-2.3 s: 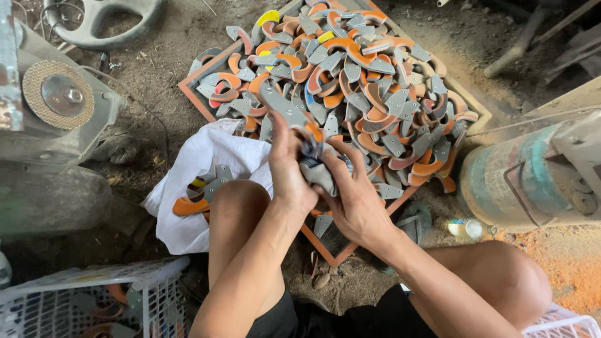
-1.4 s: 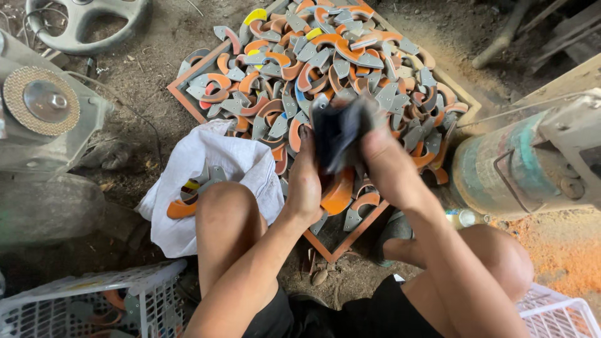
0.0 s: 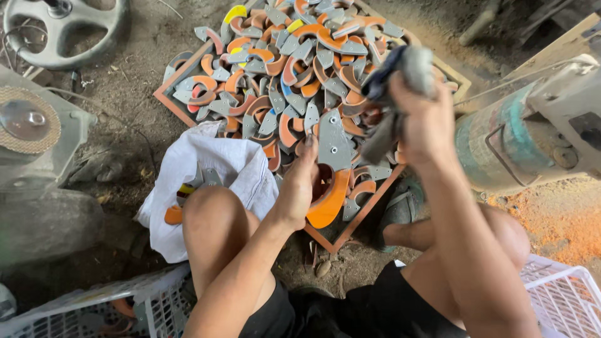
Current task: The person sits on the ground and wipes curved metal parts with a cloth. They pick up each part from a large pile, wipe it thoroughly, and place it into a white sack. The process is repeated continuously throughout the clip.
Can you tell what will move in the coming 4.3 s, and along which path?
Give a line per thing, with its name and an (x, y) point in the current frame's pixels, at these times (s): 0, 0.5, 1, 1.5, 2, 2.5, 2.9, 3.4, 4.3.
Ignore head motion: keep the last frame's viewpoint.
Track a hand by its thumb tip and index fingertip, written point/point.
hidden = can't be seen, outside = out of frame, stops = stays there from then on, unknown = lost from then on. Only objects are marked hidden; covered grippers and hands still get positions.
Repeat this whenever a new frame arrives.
grey and navy cloth: (396, 94) (387, 102) (299, 156) (328, 153) (369, 152) (295, 174) (262, 184) (245, 162) (344, 156)
white woven sack: (207, 183) (207, 183) (207, 183) (207, 183) (207, 183) (207, 183) (195, 180) (170, 174) (225, 164)
curved orange and grey metal part: (333, 169) (330, 159) (259, 105) (285, 121) (189, 96) (160, 172) (160, 172) hidden hidden
left hand: (306, 142)/(327, 148) (310, 139)/(331, 141) (242, 103)/(258, 93) (278, 124)/(288, 113) (224, 121)/(206, 89) (180, 186)/(149, 173) (148, 202)/(146, 196) (83, 233)/(83, 235) (217, 155)/(209, 147)
right hand: (376, 93)/(371, 76) (396, 79)/(371, 81) (302, 197)/(296, 175) (334, 177)/(341, 144) (370, 99)/(359, 104) (267, 165)/(280, 172) (247, 161)/(248, 162) (228, 133)/(225, 136) (328, 145)/(325, 139)

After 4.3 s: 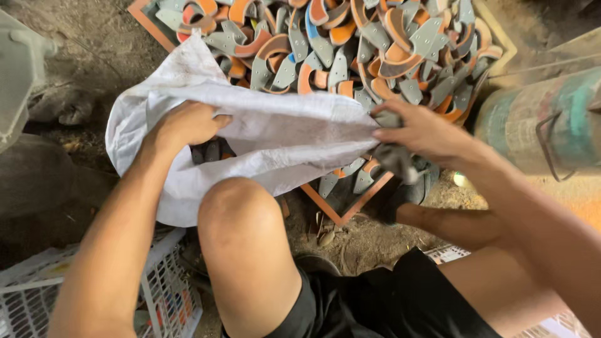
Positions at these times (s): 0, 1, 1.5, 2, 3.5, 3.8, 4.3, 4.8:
grey and navy cloth: (394, 148) (515, 120) (568, 89) (522, 111) (455, 138) (504, 119) (477, 133) (558, 119)
white woven sack: (230, 131) (202, 122) (180, 131) stops
curved orange and grey metal part: (308, 73) (308, 73) (298, 66) (337, 80) (406, 175) (413, 167) (417, 189) (403, 143)
left hand: (223, 121)/(211, 109) (234, 120)/(225, 130) (310, 88)/(299, 72) (326, 72)/(333, 76) (412, 133)/(424, 154) (405, 129)/(416, 160) (430, 147)/(429, 142) (373, 115)/(402, 144)
right hand: (378, 133)/(370, 123) (519, 102)/(525, 72) (583, 79)/outside (534, 94)/(549, 67) (461, 134)/(462, 107) (505, 115)/(496, 101) (440, 140)/(475, 99) (596, 63)/(567, 61)

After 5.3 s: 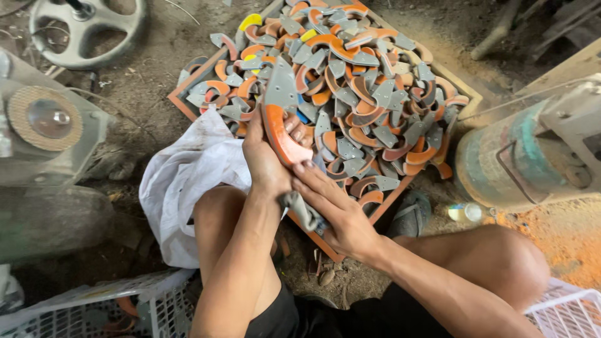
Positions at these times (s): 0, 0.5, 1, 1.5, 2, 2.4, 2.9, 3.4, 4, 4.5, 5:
grey and navy cloth: (305, 208) (368, 173) (319, 167) (325, 181) (349, 150) (318, 173) (327, 163) (338, 162) (379, 138) (348, 157) (358, 144)
curved orange and grey metal part: (279, 111) (289, 115) (313, 115) (310, 115) (294, 121) (304, 117) (292, 111) (303, 116) (310, 124) (312, 121) (338, 151)
left hand: (258, 105)/(286, 118) (256, 103)/(287, 100) (288, 112)/(322, 117) (305, 121)/(308, 113) (266, 104)/(301, 109) (281, 108)/(322, 114) (263, 107)/(298, 98) (271, 115)/(305, 102) (271, 109)/(327, 114) (284, 118)/(319, 114) (317, 129)/(351, 131)
right hand: (325, 207)/(301, 173) (382, 136)/(369, 119) (327, 181)/(326, 150) (326, 200)/(320, 182) (370, 155)/(360, 139) (332, 171)/(322, 153) (312, 180)/(331, 149) (319, 163)/(331, 130) (384, 125)/(366, 120) (325, 161)/(336, 124) (348, 141)/(360, 100)

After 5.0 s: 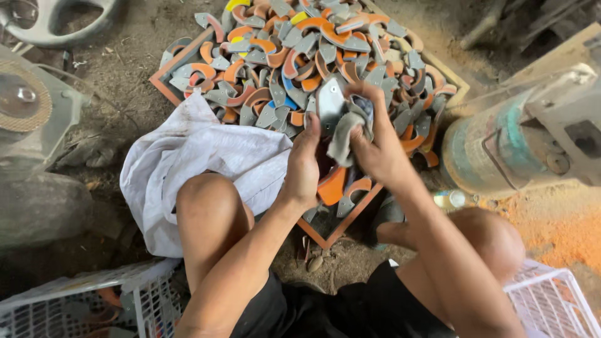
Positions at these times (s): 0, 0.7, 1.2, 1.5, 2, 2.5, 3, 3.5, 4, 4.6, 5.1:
grey and navy cloth: (350, 131) (368, 140) (406, 112) (367, 138) (358, 126) (440, 104) (395, 122) (323, 150) (333, 139) (356, 123) (384, 113)
curved orange and grey metal part: (331, 139) (345, 160) (352, 158) (341, 153) (346, 166) (333, 144) (356, 146) (9, 335) hidden hidden hidden
left hand: (309, 116)/(344, 118) (325, 132)/(356, 141) (325, 132)/(359, 144) (321, 123)/(352, 132) (328, 122)/(358, 145) (321, 115)/(335, 126) (338, 149)/(342, 148) outside (154, 216)/(141, 205) (306, 173)/(307, 173) (307, 175)/(310, 165)
right hand: (340, 129)/(353, 86) (348, 130)/(350, 107) (412, 84)/(389, 83) (344, 134)/(350, 115) (353, 115)/(358, 113) (489, 74)/(441, 59) (391, 86)/(385, 83) (317, 127)/(313, 145) (346, 107)/(319, 119) (355, 127)/(350, 105) (388, 115)/(389, 91)

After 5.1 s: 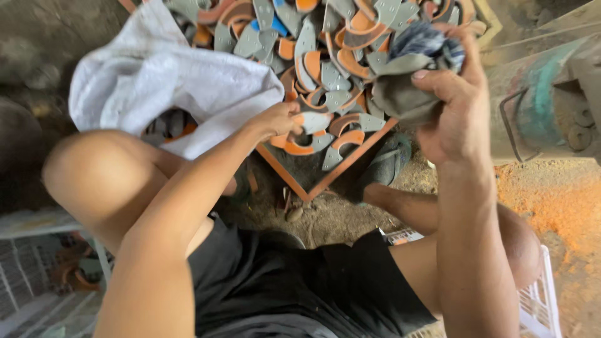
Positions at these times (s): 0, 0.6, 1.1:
grey and navy cloth: (415, 73) (401, 55) (415, 90)
curved orange and grey metal part: (300, 127) (362, 132) (356, 129)
left hand: (302, 132)/(305, 120) (335, 94)/(365, 114) (341, 90)/(356, 105)
right hand: (421, 77)/(428, 39) (415, 32)/(416, 23) (491, 40)/(475, 28)

